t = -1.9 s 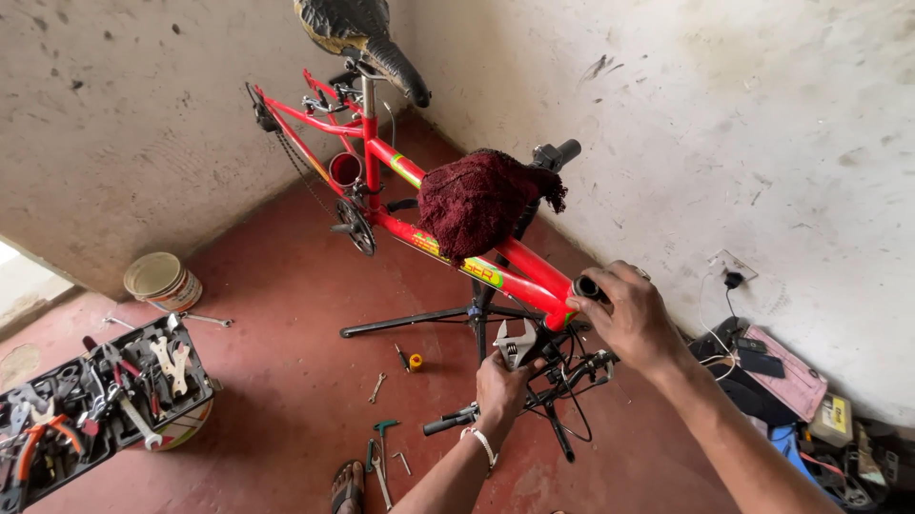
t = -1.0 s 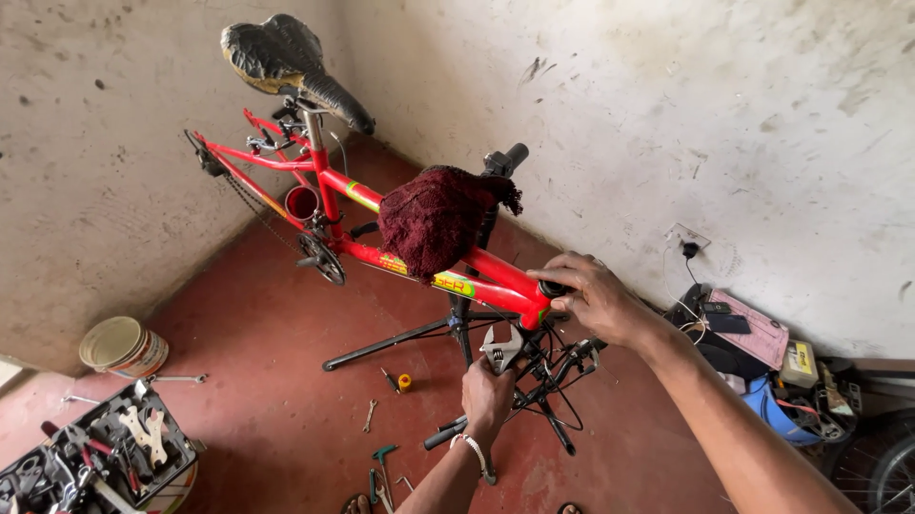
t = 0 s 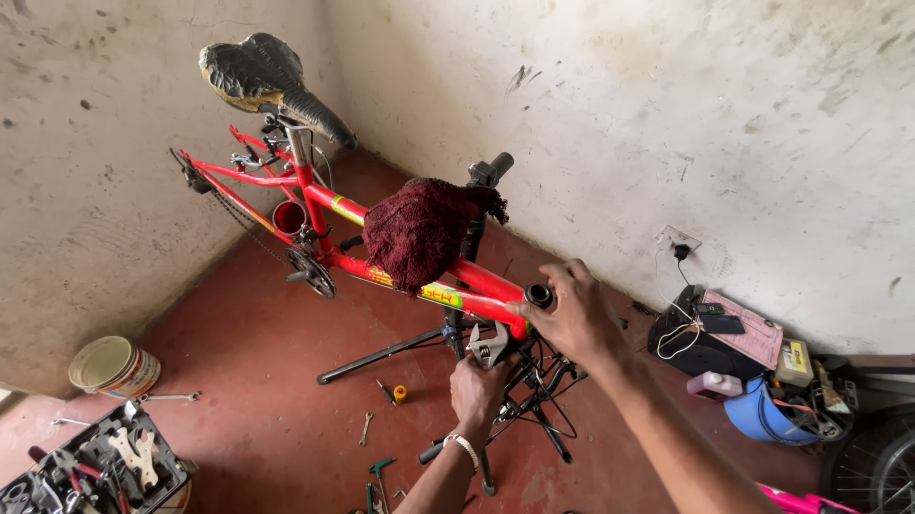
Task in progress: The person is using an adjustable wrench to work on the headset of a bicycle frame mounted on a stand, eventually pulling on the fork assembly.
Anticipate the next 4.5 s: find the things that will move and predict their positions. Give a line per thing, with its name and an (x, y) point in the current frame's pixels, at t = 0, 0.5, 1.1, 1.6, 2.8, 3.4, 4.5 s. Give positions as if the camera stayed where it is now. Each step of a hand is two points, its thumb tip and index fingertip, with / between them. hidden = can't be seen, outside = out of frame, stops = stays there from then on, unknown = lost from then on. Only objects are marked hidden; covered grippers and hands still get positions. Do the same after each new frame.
adjustable wrench: (486, 351) (485, 349) (485, 351) (485, 349) (485, 351) (469, 383) (475, 350)
left hand: (513, 357)/(496, 373) (509, 359)/(502, 377) (509, 357)/(500, 377) (505, 366)/(498, 374) (510, 356)/(500, 379) (465, 339)/(472, 334) (478, 282)/(468, 308)
right hand: (512, 307)/(545, 264) (533, 306)/(527, 280) (520, 300)/(539, 296) (523, 305)/(543, 269) (537, 307)/(520, 287) (534, 311)/(520, 276) (526, 304)/(520, 270)

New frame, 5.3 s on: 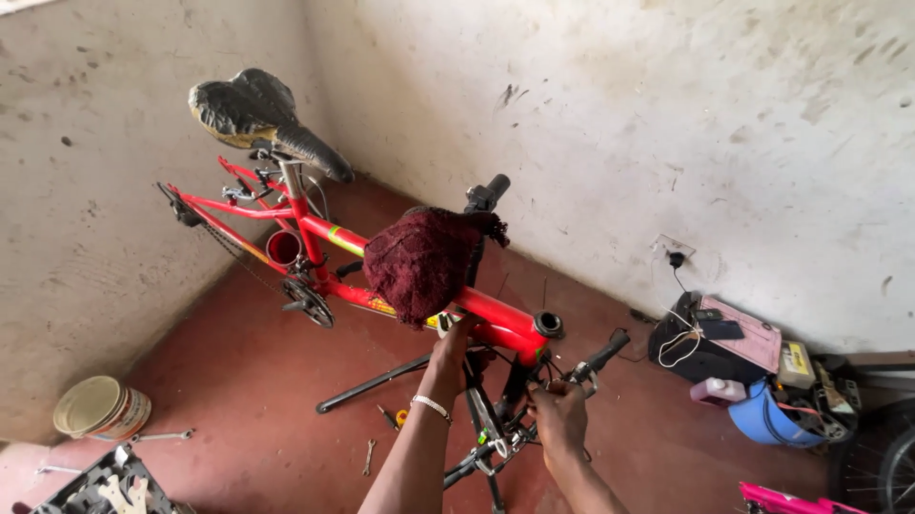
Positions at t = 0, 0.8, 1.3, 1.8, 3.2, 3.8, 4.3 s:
adjustable wrench: (473, 383) (487, 399) (435, 415) (493, 423) (506, 431) stops
black handlebar with cables: (526, 430) (542, 427) (531, 437) (538, 428) (547, 419) stops
left hand: (472, 316)/(483, 333) (471, 332)/(486, 346) (427, 379)/(435, 374) (514, 407)/(515, 415) (526, 410)/(521, 409) stops
right hand: (535, 388)/(544, 389) (525, 413)/(519, 390) (521, 407)/(509, 388) (525, 401)/(529, 388) (544, 326)/(558, 308) (544, 333)/(542, 302) (546, 334)/(544, 311)

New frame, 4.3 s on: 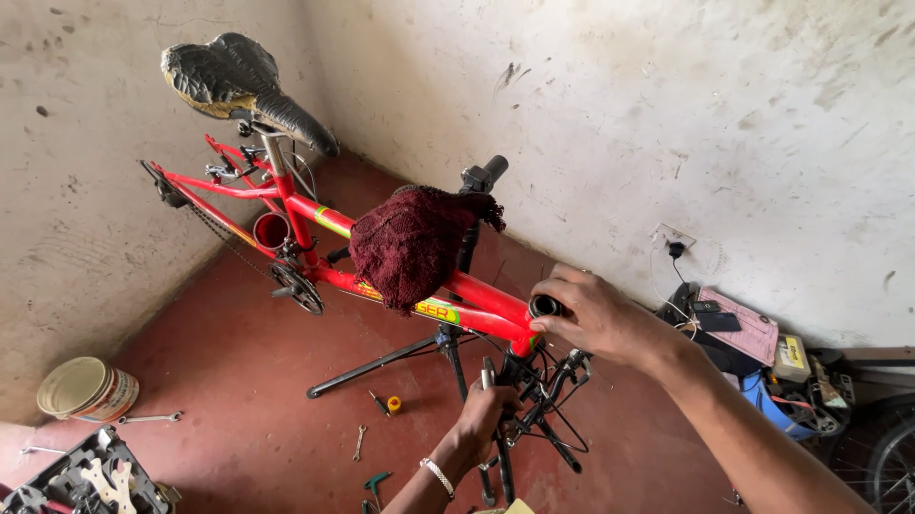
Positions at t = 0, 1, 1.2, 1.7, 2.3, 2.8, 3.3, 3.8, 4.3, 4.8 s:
right hand: (536, 326)/(535, 301) (531, 323)/(543, 274) (533, 322)/(546, 305) (532, 324)/(539, 309) (531, 324)/(538, 301) (526, 321)/(558, 305) (529, 327)/(544, 301) (524, 335)/(552, 300) (553, 342)/(511, 277) (547, 340)/(504, 282)

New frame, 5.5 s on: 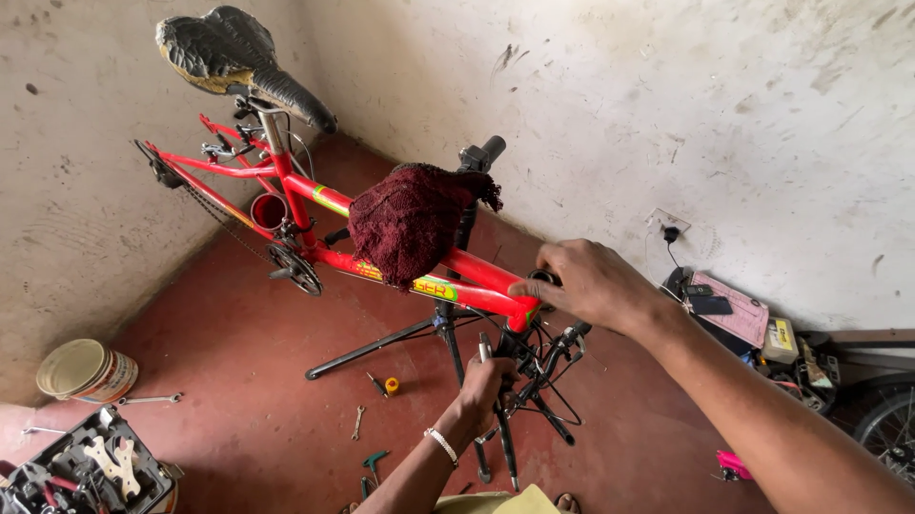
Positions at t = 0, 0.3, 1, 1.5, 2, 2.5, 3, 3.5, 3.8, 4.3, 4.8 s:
adjustable wrench: (495, 400) (494, 401) (496, 403) (498, 403) (498, 404) (496, 406) (494, 411) (495, 412) (496, 410) (490, 412) (480, 412)
black threaded headset ring: (543, 280) (537, 285) (538, 285) (536, 290) (538, 285) (569, 291) (568, 302) (575, 356) hidden hidden hidden
black bicycle fork: (512, 363) (511, 361) (514, 362) (514, 362) (513, 363) (511, 364) (509, 370) (509, 371) (504, 371) (501, 375) (496, 372)
black handlebar with cables: (530, 385) (530, 385) (530, 385) (530, 385) (530, 385) (530, 385) (530, 385) (530, 385) (528, 365) (516, 384) (509, 384)
left hand: (509, 372)/(503, 370) (507, 366)/(503, 367) (508, 350)/(509, 363) (508, 358)/(502, 366) (508, 362)/(502, 363) (507, 365)/(499, 367) (504, 372)/(497, 373) (503, 377)/(497, 375) (504, 371)/(507, 375) (496, 374)/(495, 373) (493, 384)/(477, 373)
right hand: (515, 293)/(546, 276) (540, 298)/(518, 284) (509, 310)/(511, 255) (545, 299)/(521, 298) (552, 293)/(522, 274) (551, 312)/(540, 272) (560, 315)/(547, 282) (568, 337)/(556, 330) (513, 375)/(509, 356) (517, 368)/(523, 375) (515, 362)/(525, 372)

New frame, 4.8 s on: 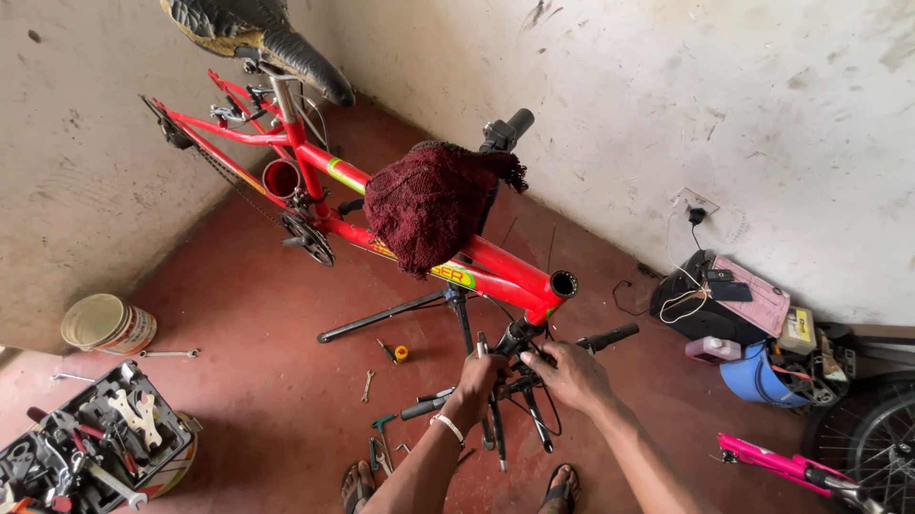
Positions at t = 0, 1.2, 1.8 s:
adjustable wrench: (492, 400) (519, 411) (505, 421)
black bicycle fork: (509, 360) (541, 378) (513, 379)
black handlebar with cables: (523, 376) (543, 407) (607, 433)
left hand: (506, 373)/(490, 360) (538, 395)/(537, 399) (515, 387)/(511, 388)
right hand: (530, 352)/(539, 361) (545, 448)/(540, 452) (590, 428)/(594, 456)

